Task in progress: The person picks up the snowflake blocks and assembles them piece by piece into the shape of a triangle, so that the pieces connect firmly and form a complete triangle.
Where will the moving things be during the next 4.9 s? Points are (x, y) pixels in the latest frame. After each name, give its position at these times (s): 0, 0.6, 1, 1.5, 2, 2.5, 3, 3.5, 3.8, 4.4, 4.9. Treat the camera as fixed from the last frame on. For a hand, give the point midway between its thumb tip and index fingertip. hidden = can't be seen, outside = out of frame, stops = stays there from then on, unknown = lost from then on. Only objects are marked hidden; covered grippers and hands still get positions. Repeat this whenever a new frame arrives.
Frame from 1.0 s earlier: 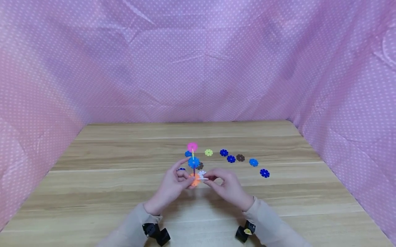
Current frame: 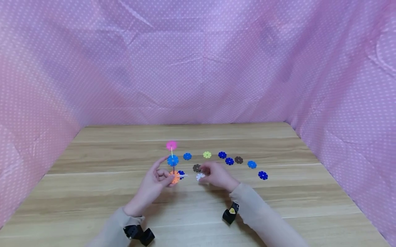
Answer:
multicolored snowflake block assembly: (174, 166) (172, 165) (172, 165) (176, 164) (182, 165) (184, 165) (184, 165) (186, 165) (187, 165) (188, 167) (187, 169)
left hand: (169, 168) (167, 166) (168, 166) (172, 166) (178, 167) (180, 167) (181, 166) (183, 165) (185, 166) (185, 168) (183, 170)
right hand: (197, 178) (196, 181) (199, 182) (199, 180) (203, 173) (203, 173) (202, 171) (202, 174) (202, 175) (203, 176) (218, 174)

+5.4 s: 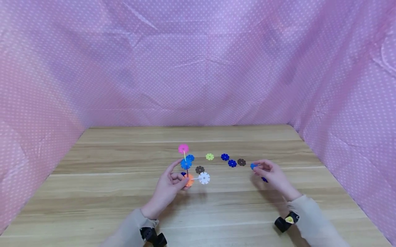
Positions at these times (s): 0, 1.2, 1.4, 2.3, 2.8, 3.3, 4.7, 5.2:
multicolored snowflake block assembly: (187, 170) (185, 164) (185, 164) (190, 167) (192, 168) (195, 169) (195, 170) (191, 170)
white snowflake block: (204, 178) (202, 171) (202, 170) (207, 175) (210, 176) (211, 177) (211, 180) (208, 178)
dark blue snowflake block: (265, 179) (265, 175) (265, 176) (241, 178) (227, 177) (223, 176) (220, 179) (216, 178)
right hand: (254, 168) (261, 180) (261, 181) (238, 179) (224, 179) (219, 179) (217, 183) (230, 176)

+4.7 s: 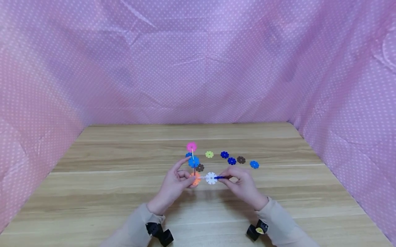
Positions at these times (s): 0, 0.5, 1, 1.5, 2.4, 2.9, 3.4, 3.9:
light blue snowflake block: (254, 165) (254, 165) (254, 165) (254, 165) (254, 163) (255, 163) (251, 167) (235, 172)
right hand: (217, 181) (230, 175) (248, 166) (254, 162) (251, 164) (252, 167) (247, 172) (232, 175)

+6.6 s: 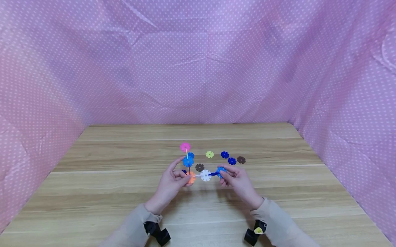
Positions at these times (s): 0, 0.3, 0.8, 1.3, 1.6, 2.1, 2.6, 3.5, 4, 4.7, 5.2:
multicolored snowflake block assembly: (189, 168) (189, 169) (186, 166) (172, 160) (168, 156) (165, 153) (165, 153) (173, 161) (177, 164) (179, 165) (180, 166)
white snowflake block: (205, 176) (206, 176) (203, 173) (189, 164) (185, 158) (181, 154) (181, 153) (190, 165) (194, 170) (196, 171) (197, 173)
dark blue snowflake block: (213, 174) (214, 174) (211, 173) (197, 162) (192, 156) (188, 152) (189, 151) (198, 163) (202, 169) (204, 170) (205, 172)
light blue snowflake block: (222, 172) (220, 172) (218, 173) (204, 161) (200, 155) (196, 150) (196, 149) (205, 162) (210, 168) (212, 170) (213, 171)
brown snowflake block: (200, 167) (200, 167) (200, 167) (200, 167) (200, 167) (198, 167) (201, 174) (215, 168) (219, 168) (221, 168) (222, 170)
left hand: (185, 168) (186, 169) (183, 166) (168, 159) (163, 155) (160, 151) (160, 151) (169, 160) (172, 163) (174, 165) (176, 166)
right hand: (218, 172) (217, 172) (215, 171) (211, 169) (201, 166) (196, 171) (199, 176) (215, 170) (219, 170) stops

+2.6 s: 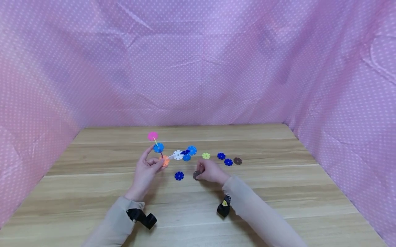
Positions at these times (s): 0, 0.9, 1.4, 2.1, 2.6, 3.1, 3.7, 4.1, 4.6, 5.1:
multicolored snowflake block assembly: (161, 154) (169, 163) (173, 166) (175, 166) (176, 167) (176, 171) (177, 168) (170, 167) stops
white snowflake block: (178, 155) (186, 166) (190, 171) (192, 173) (193, 174) (192, 179) (193, 175) (186, 172) (184, 173) (185, 176)
dark blue snowflake block: (185, 153) (194, 165) (198, 170) (200, 171) (201, 173) (200, 178) (201, 175) (194, 171) (192, 172) (193, 175)
light blue snowflake block: (192, 150) (202, 163) (206, 169) (208, 171) (209, 172) (208, 176) (209, 175) (202, 171) (200, 171) (201, 175)
brown snowflake block: (197, 175) (211, 169) (215, 169) (217, 169) (218, 171) (217, 173) (218, 173) (211, 169) (208, 170) (209, 175)
left hand: (156, 153) (165, 162) (168, 165) (171, 166) (172, 167) (172, 171) (172, 168) (165, 166) stops
right hand: (195, 177) (212, 171) (215, 171) (215, 171) (215, 172) (213, 176) (214, 176) (224, 168) (238, 160) (236, 159)

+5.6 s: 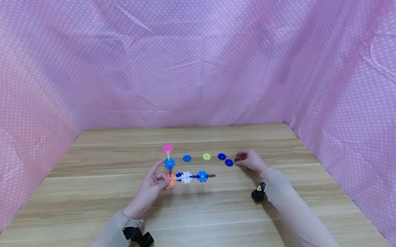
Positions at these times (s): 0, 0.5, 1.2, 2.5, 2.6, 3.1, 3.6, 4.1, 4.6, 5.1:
multicolored snowflake block assembly: (170, 171) (169, 170) (169, 170) (177, 173) (177, 174) (189, 180) (194, 184) (195, 184) (194, 187) (187, 182)
white snowflake block: (187, 178) (185, 176) (186, 175) (193, 181) (195, 181) (205, 188) (210, 194) (209, 194) (206, 195) (192, 187)
dark blue snowflake block: (194, 177) (193, 175) (194, 174) (201, 180) (202, 180) (212, 187) (217, 194) (217, 194) (214, 195) (206, 187)
light blue snowflake block: (202, 176) (201, 174) (201, 173) (209, 179) (210, 180) (220, 187) (225, 194) (224, 195) (220, 194) (214, 188)
brown snowflake block: (211, 176) (209, 173) (210, 171) (217, 178) (219, 179) (228, 187) (233, 195) (233, 196) (228, 193) hidden
brown snowflake block: (238, 160) (240, 159) (229, 166) (223, 164) (221, 164) (206, 157) (204, 156) (204, 159) (198, 164) (199, 164)
left hand: (166, 171) (165, 170) (164, 169) (172, 174) (173, 174) (185, 179) (191, 182) (192, 182) (192, 178) (188, 170)
right hand: (235, 161) (237, 164) (226, 171) (221, 166) (219, 166) (204, 159) (200, 159) (201, 162) (194, 167) (198, 165)

